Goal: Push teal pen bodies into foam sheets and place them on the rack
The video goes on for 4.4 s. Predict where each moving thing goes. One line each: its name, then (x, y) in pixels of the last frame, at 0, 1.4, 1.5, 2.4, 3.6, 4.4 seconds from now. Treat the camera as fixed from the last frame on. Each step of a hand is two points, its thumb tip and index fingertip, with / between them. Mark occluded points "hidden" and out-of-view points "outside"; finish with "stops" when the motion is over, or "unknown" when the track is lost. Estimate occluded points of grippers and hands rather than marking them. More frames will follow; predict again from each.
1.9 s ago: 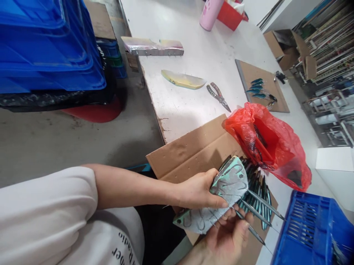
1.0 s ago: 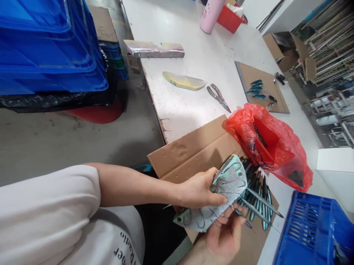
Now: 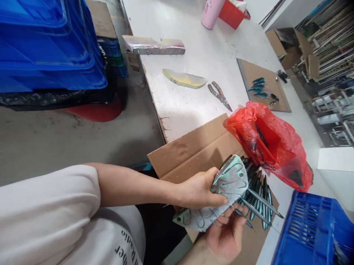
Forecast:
silver and green foam holder: (215, 197) (214, 197) (214, 197) (214, 197) (208, 190) (210, 192)
teal pen body: (244, 218) (251, 227) (251, 227) (251, 226) (266, 212) (267, 224)
left hand: (227, 203)/(221, 184) (227, 203)/(221, 184) (227, 203)/(222, 185) (226, 203)/(222, 184) (227, 169)/(226, 172) (228, 181)/(226, 174)
right hand: (243, 216)/(244, 209) (242, 219)/(248, 216) (242, 219)/(248, 216) (241, 218)/(247, 216) (272, 233)/(276, 229) unknown

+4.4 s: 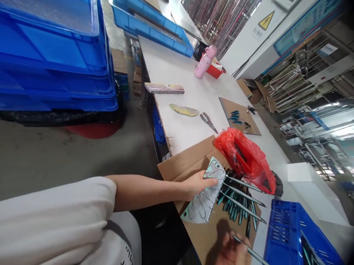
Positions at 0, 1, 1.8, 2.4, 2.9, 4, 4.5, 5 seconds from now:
teal pen body: (245, 209) (237, 206) (236, 206) (237, 207) (237, 208) (243, 214) (241, 204) (242, 206)
teal pen body: hidden hidden hidden hidden hidden hidden (252, 230) (252, 260)
left hand: (218, 181)/(217, 179) (219, 188)/(214, 180) (219, 189)/(214, 180) (219, 189)/(214, 180) (219, 189)/(214, 181) (220, 188)/(221, 181) (220, 182)/(219, 178) (219, 183)/(218, 179)

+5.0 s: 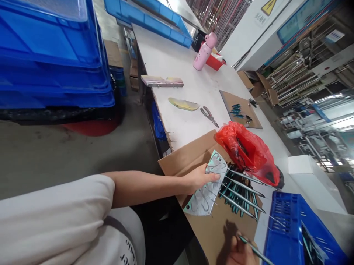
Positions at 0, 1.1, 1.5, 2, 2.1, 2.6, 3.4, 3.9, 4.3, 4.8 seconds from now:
teal pen body: (245, 199) (243, 200) (243, 200) (243, 200) (242, 200) (243, 200) (241, 200) (239, 200) (241, 196) (244, 190)
teal pen body: (240, 207) (237, 207) (236, 206) (237, 207) (237, 207) (237, 207) (235, 206) (234, 206) (240, 212) (238, 198)
teal pen body: (254, 250) (230, 220) (230, 220) (230, 220) (231, 220) (230, 219) (237, 227) (234, 220) (237, 218) (240, 214)
left hand: (221, 177)/(219, 173) (221, 178)/(218, 173) (221, 178)/(217, 173) (221, 179)/(217, 173) (221, 179)/(217, 172) (221, 179)/(217, 173) (221, 181)/(217, 173) (221, 180)/(217, 173) (218, 169)/(219, 169) (219, 170)/(218, 168)
right hand: (247, 244)/(251, 242) (226, 218)/(228, 213) (226, 218)/(228, 213) (226, 218)/(227, 213) (226, 217)/(228, 212) (225, 217)/(227, 211) (228, 220)/(229, 214) (226, 216)/(227, 210) (237, 226)/(236, 214) (254, 210)/(256, 212)

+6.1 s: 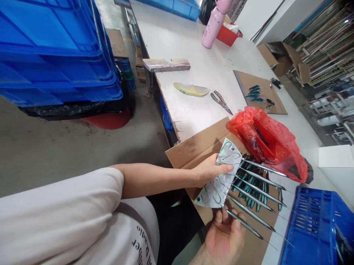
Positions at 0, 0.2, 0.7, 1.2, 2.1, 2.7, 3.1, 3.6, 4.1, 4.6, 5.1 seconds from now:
teal pen body: (252, 214) (252, 214) (251, 215) (247, 214) (247, 211) (247, 210) (246, 210) (248, 212) (248, 215) (248, 215) (251, 217)
teal pen body: (244, 225) (244, 223) (244, 221) (247, 226) (242, 217) (242, 216) (243, 217) (246, 224) stops
right hand: (235, 220)/(239, 214) (235, 219)/(239, 212) (234, 219)/(237, 211) (232, 220)/(237, 216) (235, 217)/(234, 210) stops

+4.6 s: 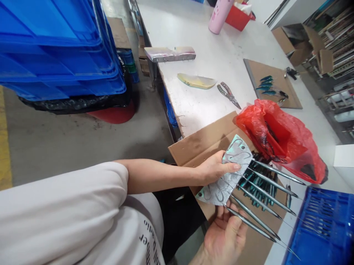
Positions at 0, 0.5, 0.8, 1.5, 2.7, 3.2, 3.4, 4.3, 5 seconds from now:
silver and green foam holder: (226, 173) (226, 175) (225, 174) (227, 174) (225, 179) (224, 177) (223, 176) (268, 261) hidden
teal pen body: (271, 198) (270, 194) (272, 196) (275, 198) (277, 206) (277, 205) (276, 197) outside hidden
teal pen body: (261, 203) (263, 203) (263, 203) (265, 205) (265, 213) (263, 210) (265, 204) outside hidden
teal pen body: (256, 218) (259, 220) (259, 217) (259, 219) (261, 229) (261, 223) (261, 221) outside hidden
teal pen body: (252, 225) (254, 225) (253, 226) (254, 230) (249, 234) (246, 231) (249, 223) outside hidden
left hand: (243, 167)/(236, 159) (241, 167)/(237, 160) (240, 166)/(238, 159) (241, 166)/(238, 160) (243, 171)/(243, 165) (243, 171)/(242, 165) (243, 168)/(242, 161) (298, 263)/(290, 240) unknown
right hand: (238, 216)/(240, 211) (241, 216)/(239, 211) (240, 216)/(240, 210) (237, 215)/(238, 211) (236, 207)/(238, 200) (237, 206)/(239, 193) (244, 214)/(244, 197) outside unknown

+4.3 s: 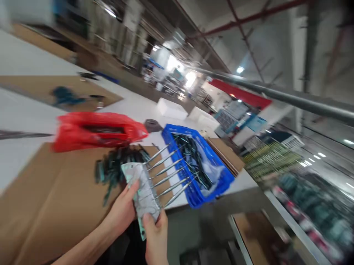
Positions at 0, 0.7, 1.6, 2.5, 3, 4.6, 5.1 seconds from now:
silver and green foam holder: (142, 197) (244, 254) outside outside outside hidden outside
teal pen body: (168, 169) outside outside hidden hidden hidden hidden
teal pen body: (169, 177) outside outside hidden hidden hidden hidden
teal pen body: (174, 187) outside outside hidden hidden hidden hidden
teal pen body: (177, 196) outside outside hidden hidden hidden hidden
left hand: (144, 182)/(147, 175) outside/(222, 237) outside outside/(337, 256) outside unknown
right hand: (148, 214)/(151, 204) outside outside outside unknown

